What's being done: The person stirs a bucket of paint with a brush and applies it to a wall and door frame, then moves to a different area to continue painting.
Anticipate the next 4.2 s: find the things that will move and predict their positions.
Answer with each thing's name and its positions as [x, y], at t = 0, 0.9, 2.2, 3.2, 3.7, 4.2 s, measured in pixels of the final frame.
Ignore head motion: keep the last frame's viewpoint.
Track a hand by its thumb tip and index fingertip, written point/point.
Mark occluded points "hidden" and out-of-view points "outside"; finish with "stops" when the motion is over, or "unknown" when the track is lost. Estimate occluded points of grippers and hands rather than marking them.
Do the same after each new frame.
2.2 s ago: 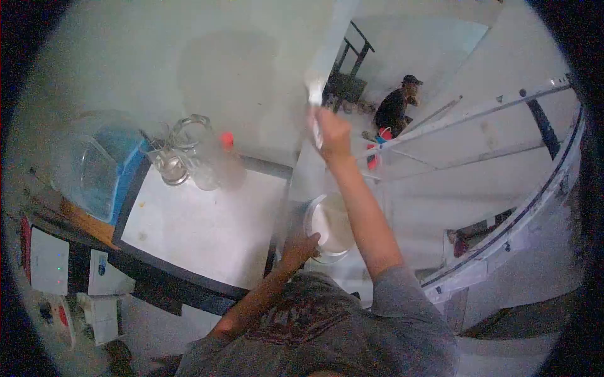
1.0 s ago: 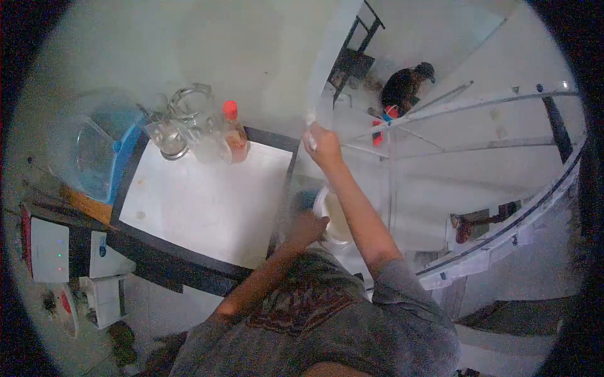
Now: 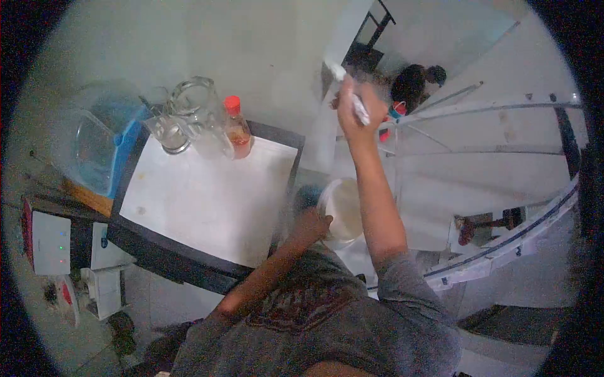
white paintbrush: [349, 90] [324, 119] [306, 101] [307, 101] [304, 93] [309, 87]
right hand: [340, 86]/[345, 96] [317, 115]/[323, 116] [299, 105]/[305, 99] [302, 98]/[308, 103] [294, 101]/[299, 95] [300, 98]/[305, 90]

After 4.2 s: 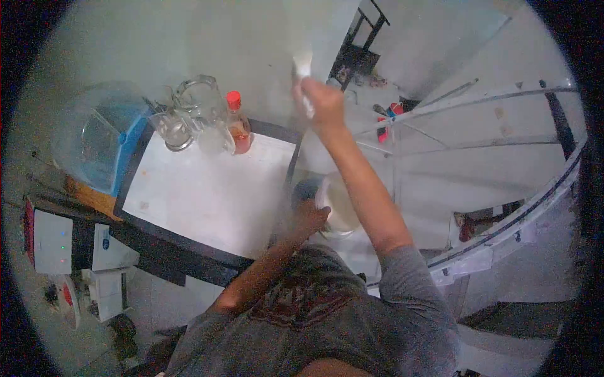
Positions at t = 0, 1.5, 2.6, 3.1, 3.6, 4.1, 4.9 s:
white paintbrush: [304, 82] [330, 38] hidden outside outside [362, 178] [351, 189]
blue and white paint bucket: [331, 203] [336, 205] [341, 197] [339, 202] [339, 201] [343, 192] [339, 189]
left hand: [329, 209]/[312, 208] [328, 211]/[319, 208] [336, 204]/[327, 201] [331, 203]/[322, 201] [330, 209]/[320, 208] [331, 207]/[325, 207] [322, 199]/[316, 199]
right hand: [296, 92]/[300, 84] [323, 47]/[328, 44] unknown

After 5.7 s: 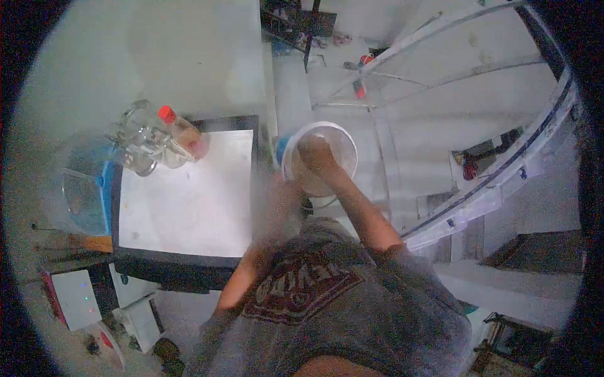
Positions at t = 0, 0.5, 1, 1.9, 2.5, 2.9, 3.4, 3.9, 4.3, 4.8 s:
white paintbrush: [310, 146] [310, 151] [324, 152] [310, 141] [321, 154] [335, 106] outside outside outside hidden
right hand: [304, 146]/[303, 143] [308, 154]/[303, 145] [324, 149]/[318, 152] [303, 140]/[308, 142] [320, 152]/[315, 150] [373, 113]/[351, 109] outside outside outside unknown

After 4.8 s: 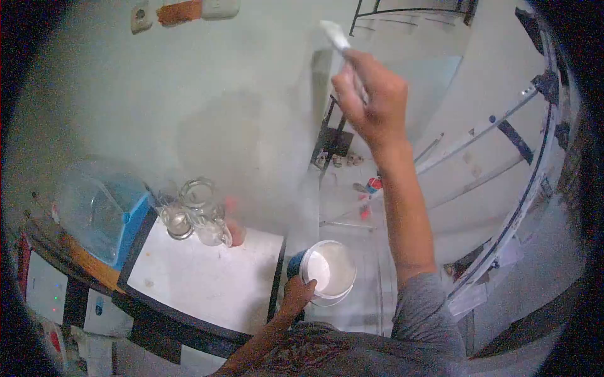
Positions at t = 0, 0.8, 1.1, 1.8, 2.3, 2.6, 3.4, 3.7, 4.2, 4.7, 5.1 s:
white paintbrush: [346, 56] [330, 115] [318, 106] [319, 68] [317, 87] [304, 162] [322, 142] [360, 34] [372, 1] [373, 1] [345, 21]
right hand: [335, 72]/[349, 66] [327, 112]/[333, 106] [313, 116]/[323, 113] [312, 90]/[321, 88] [310, 111]/[320, 101] [302, 173]/[309, 164] [320, 153]/[322, 144] [360, 42]/[367, 44] [369, 3]/[371, 7] outside/[371, 7] [351, 44]/[349, 32]

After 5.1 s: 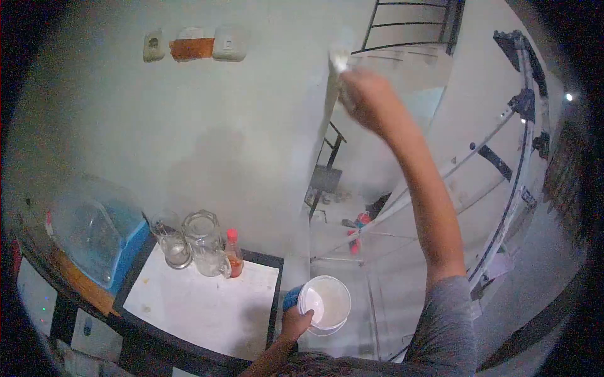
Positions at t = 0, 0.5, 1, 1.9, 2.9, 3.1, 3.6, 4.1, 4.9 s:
white paintbrush: [343, 74] [343, 73] [360, 49] [317, 95] [332, 133] [326, 173] [290, 246] [286, 225] [277, 239]
right hand: [347, 94]/[345, 83] [347, 89]/[344, 78] [365, 46]/[354, 45] [310, 101]/[322, 91] [327, 139]/[334, 135] [323, 174]/[329, 171] [287, 251]/[291, 244] [278, 230]/[286, 225] [275, 239]/[279, 234]

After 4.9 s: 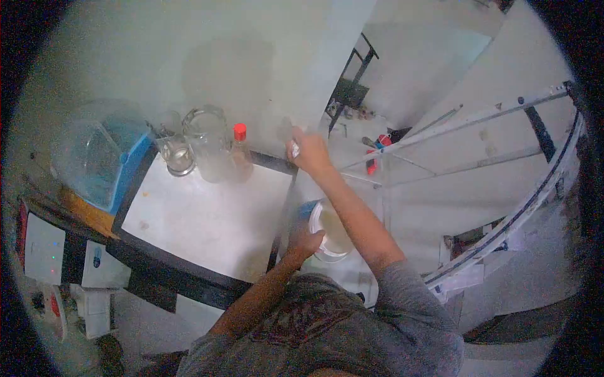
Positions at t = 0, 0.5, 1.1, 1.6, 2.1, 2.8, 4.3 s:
white paintbrush: [293, 141] [355, 189] [332, 210] [350, 213] [356, 165] [302, 136] [295, 158]
blue and white paint bucket: [327, 227] [332, 215] [333, 214] [331, 211] [329, 212] [328, 215] [322, 234]
right hand: [290, 141]/[296, 136] [347, 178]/[356, 190] [332, 210]/[328, 206] [353, 216]/[350, 215] [363, 177]/[364, 166] [294, 150]/[299, 144] [291, 167]/[295, 160]

